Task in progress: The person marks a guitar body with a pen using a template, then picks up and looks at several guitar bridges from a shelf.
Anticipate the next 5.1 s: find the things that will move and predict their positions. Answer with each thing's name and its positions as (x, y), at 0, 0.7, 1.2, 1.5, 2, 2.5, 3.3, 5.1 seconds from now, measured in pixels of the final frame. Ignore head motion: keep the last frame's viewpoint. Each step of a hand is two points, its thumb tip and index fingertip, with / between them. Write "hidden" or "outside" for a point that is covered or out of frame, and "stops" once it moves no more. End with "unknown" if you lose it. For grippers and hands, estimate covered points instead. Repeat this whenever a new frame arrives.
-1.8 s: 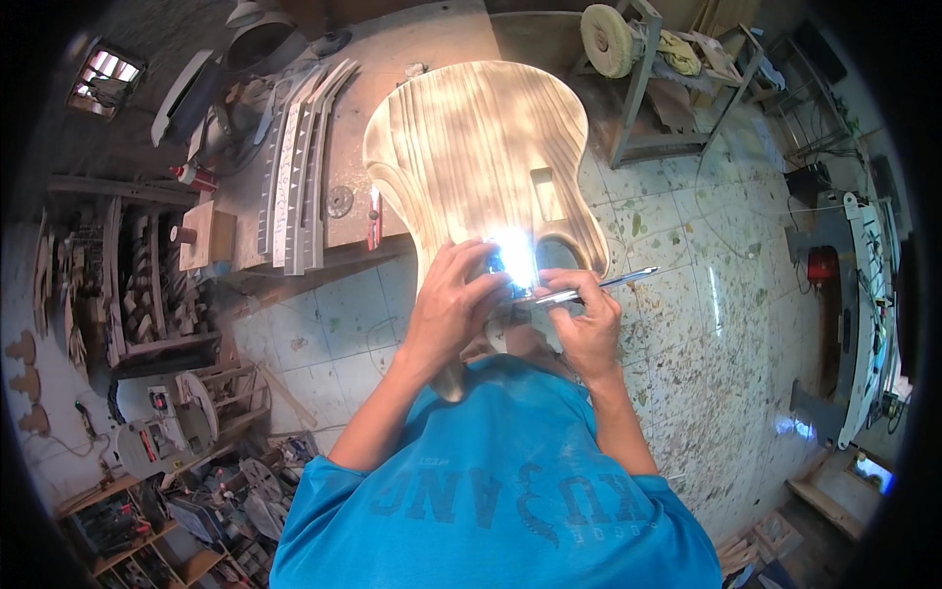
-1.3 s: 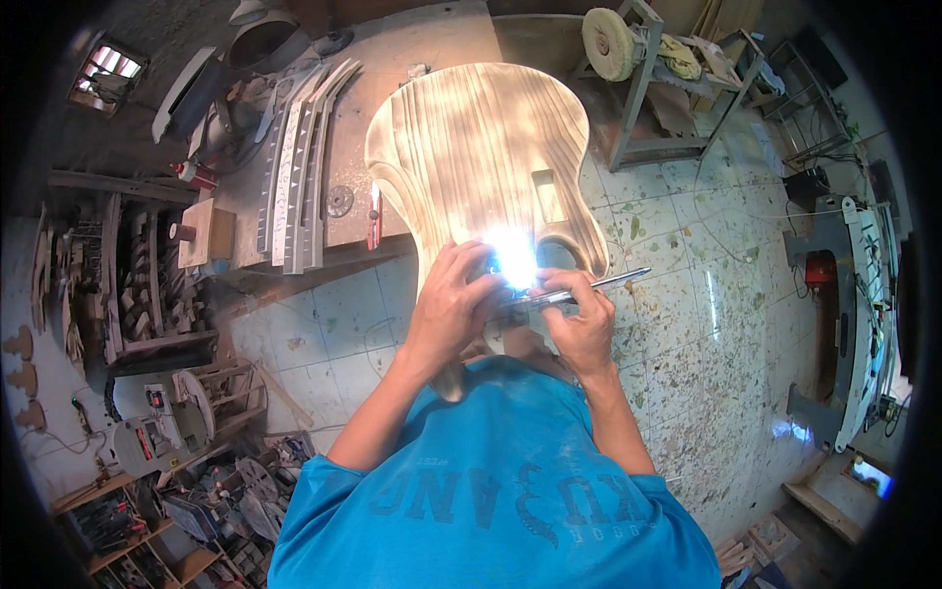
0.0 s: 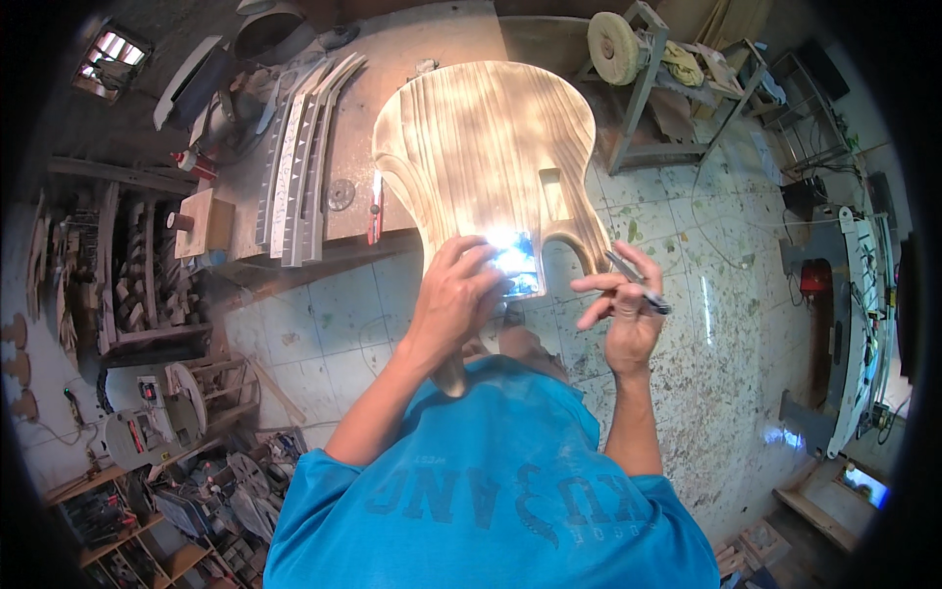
black and silver pen: (636, 281) (637, 297) (591, 280) (582, 278) (580, 277) (587, 277) (598, 281) (613, 282)
right hand: (630, 286)/(603, 260) (612, 271)/(608, 256) (558, 285)/(558, 266) (548, 286)/(548, 271) (545, 287)/(546, 272) (552, 284)/(552, 267) (580, 273)/(576, 255) (591, 275)/(582, 272)

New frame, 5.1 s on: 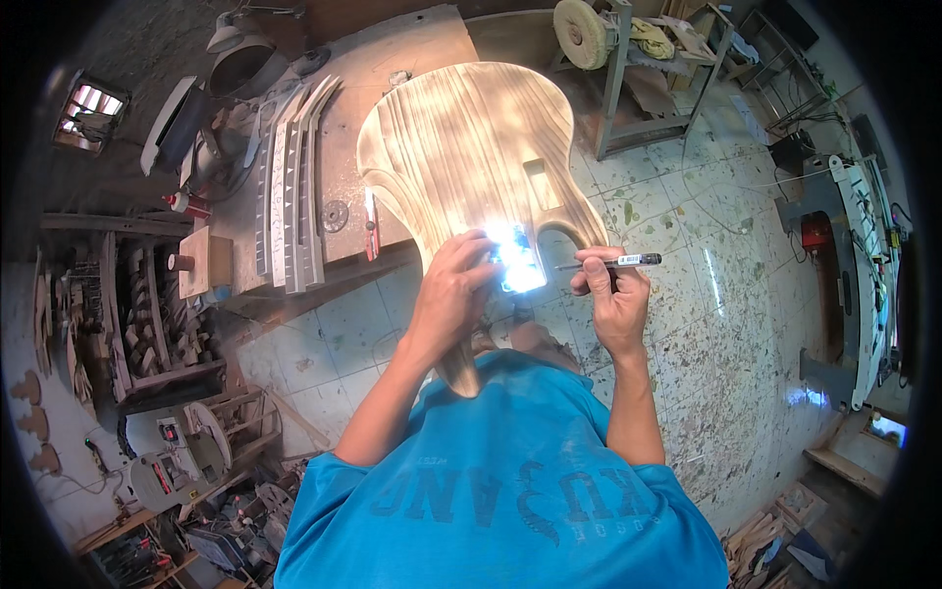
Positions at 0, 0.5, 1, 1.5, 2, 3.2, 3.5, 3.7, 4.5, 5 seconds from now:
black and silver pen: (611, 262) (611, 263) (584, 264) (570, 262) (581, 251) (564, 211) (555, 205) (550, 204) (572, 202) (545, 204)
right hand: (588, 258)/(579, 257) (588, 261)/(579, 258) (559, 266)/(557, 267) (544, 269)/(547, 265) (551, 256)/(554, 256) (541, 218)/(541, 218) (531, 210)/(532, 212) (527, 210)/(530, 212) (544, 206)/(543, 210) (519, 212)/(519, 213)

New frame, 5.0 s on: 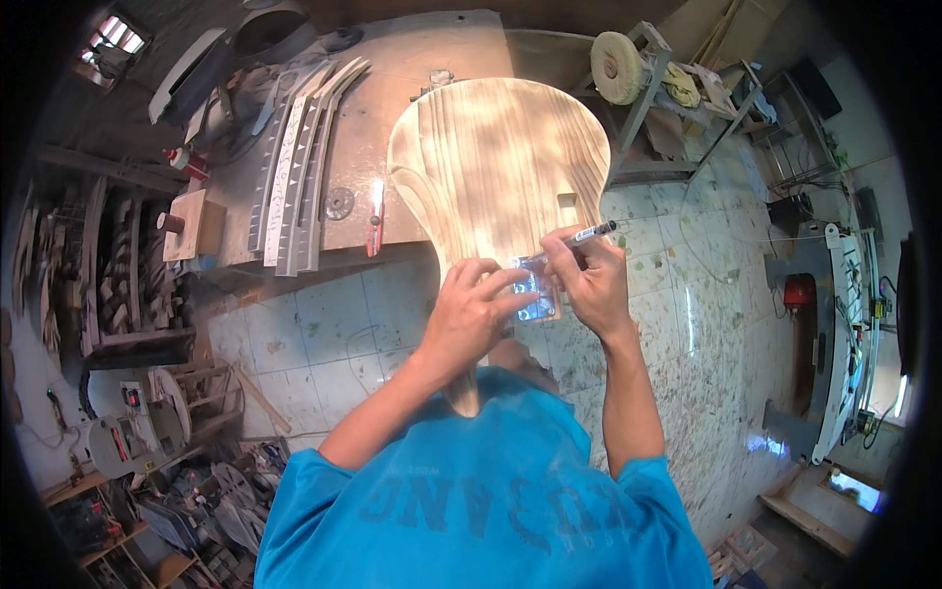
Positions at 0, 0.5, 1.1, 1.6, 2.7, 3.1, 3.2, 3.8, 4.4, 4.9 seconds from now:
black and silver pen: (574, 240) (554, 243) (556, 239) (577, 274) (655, 266) (617, 294) (616, 301) (576, 303) (591, 309) (560, 300)
left hand: (510, 312)/(533, 297) (506, 315)/(533, 297) (506, 316)/(531, 298) (519, 309)/(521, 274) (516, 304)/(512, 278) (515, 303)/(506, 286) (515, 303)/(506, 286) (516, 302)/(505, 285) (516, 303)/(516, 272) (518, 302)/(517, 273)
right hand: (549, 243)/(546, 243) (531, 248)/(531, 245) (535, 245)/(537, 245) (552, 275)/(551, 275) (629, 259)/(613, 262) (591, 290)/(585, 290) (582, 290)/(580, 284) (549, 313)/(557, 290) (565, 311)/(560, 297) (538, 307)/(537, 298)

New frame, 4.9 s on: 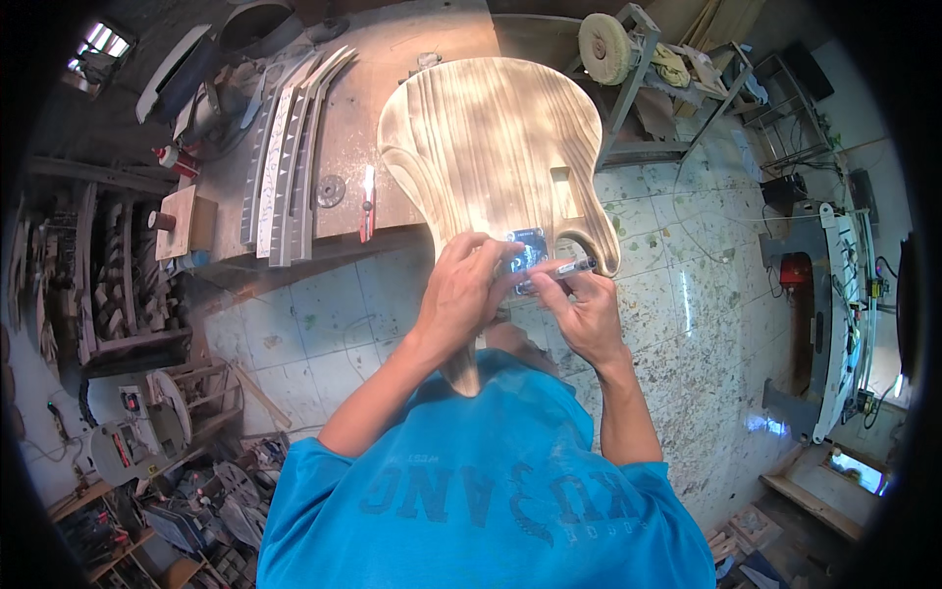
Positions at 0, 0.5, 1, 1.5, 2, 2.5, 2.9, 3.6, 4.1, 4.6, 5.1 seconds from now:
shiny metal neck plate template: (527, 259) (527, 257) (533, 265) (540, 263) (478, 264) (344, 354) (368, 361) (328, 235) (356, 213) (342, 217) (342, 217)
black and silver pen: (558, 274) (545, 277) (710, 290) (709, 298) (706, 272) (704, 250) (692, 240) (608, 367) (515, 333) (393, 288) (391, 203)
left hand: (515, 278)/(512, 248) (510, 277)/(512, 249) (508, 276)/(498, 260) (524, 286)/(517, 236) (447, 274)/(444, 257) (316, 352)/(335, 355) (340, 354)/(356, 355) (335, 245)/(334, 244) (362, 227)/(355, 221) (397, 292)/(402, 298) (399, 205)/(393, 210)
right hand: (536, 281)/(534, 273) (525, 286)/(529, 278) (705, 274)/(694, 259) (706, 282)/(692, 270) (704, 260)/(687, 250) (708, 239)/(685, 231) (696, 230)/(675, 220) (603, 355)/(598, 354) (523, 377)/(523, 378) (398, 309)/(412, 306) (508, 361)/(512, 367)

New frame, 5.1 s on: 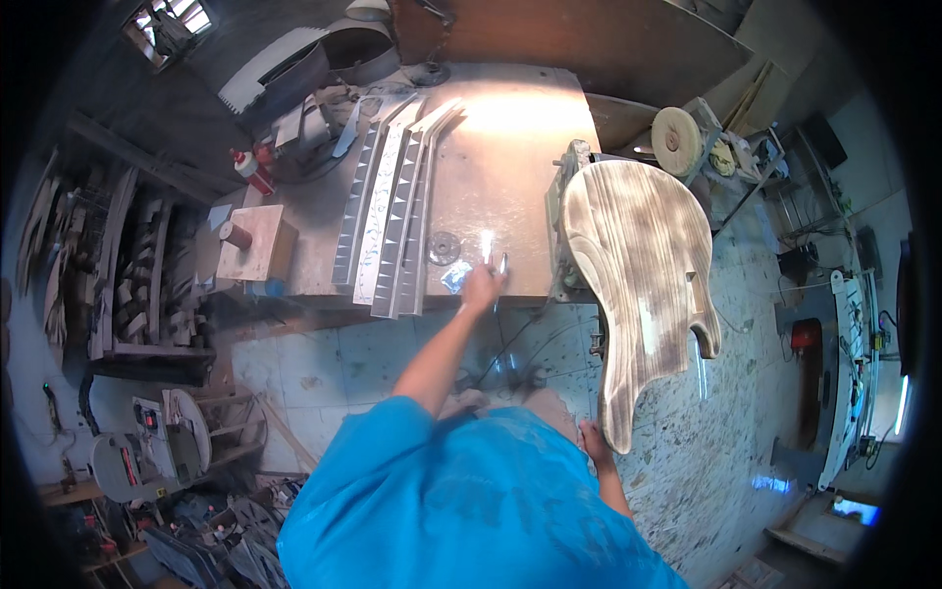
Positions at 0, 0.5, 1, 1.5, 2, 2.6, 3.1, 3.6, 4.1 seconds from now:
left hand: (507, 274)/(496, 276) (450, 396)/(445, 400) (467, 530)/(474, 532) (391, 517)/(393, 516) (334, 496)/(339, 495) (311, 488)/(310, 485) (176, 375)/(180, 373) (147, 368)/(152, 366) (150, 357)/(156, 359)
right hand: (579, 427)/(580, 432) (596, 442)/(597, 433) (572, 413)/(578, 416) (537, 422)/(541, 415) (413, 383)/(423, 382) (223, 369)/(229, 373) (168, 314)/(176, 317) (146, 298)/(153, 300) (120, 249)/(127, 251)

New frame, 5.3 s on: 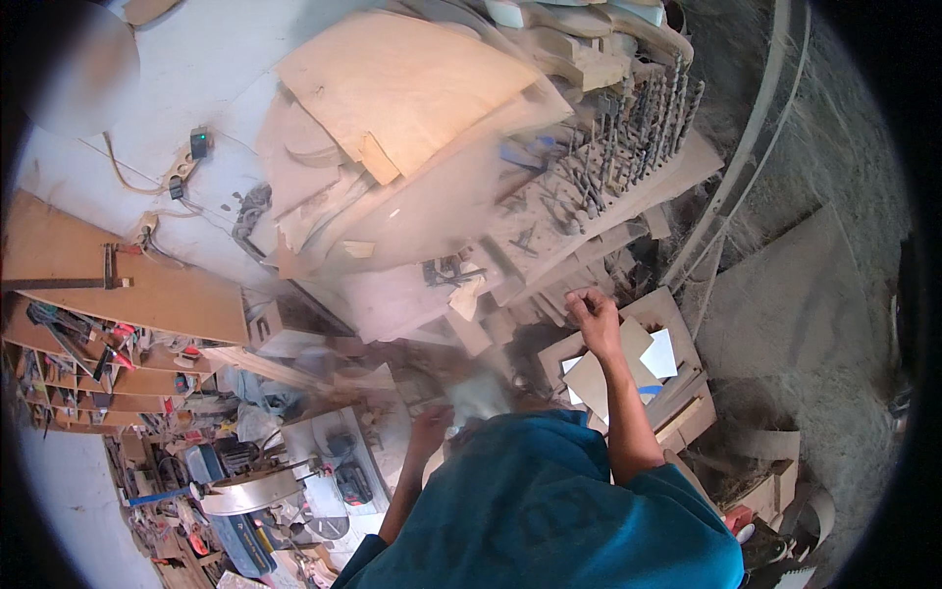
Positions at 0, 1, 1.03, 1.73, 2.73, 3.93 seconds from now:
left hand: (450, 412)/(451, 408) (442, 367)/(440, 368) (437, 355)/(435, 358) (436, 271)/(426, 277) (436, 278)/(423, 282) (454, 255)/(438, 262)
right hand: (569, 296)/(569, 305) (542, 328)/(545, 334) (543, 329)/(546, 334) (563, 340)/(566, 345) (551, 343)/(557, 348) (569, 354)/(571, 361)

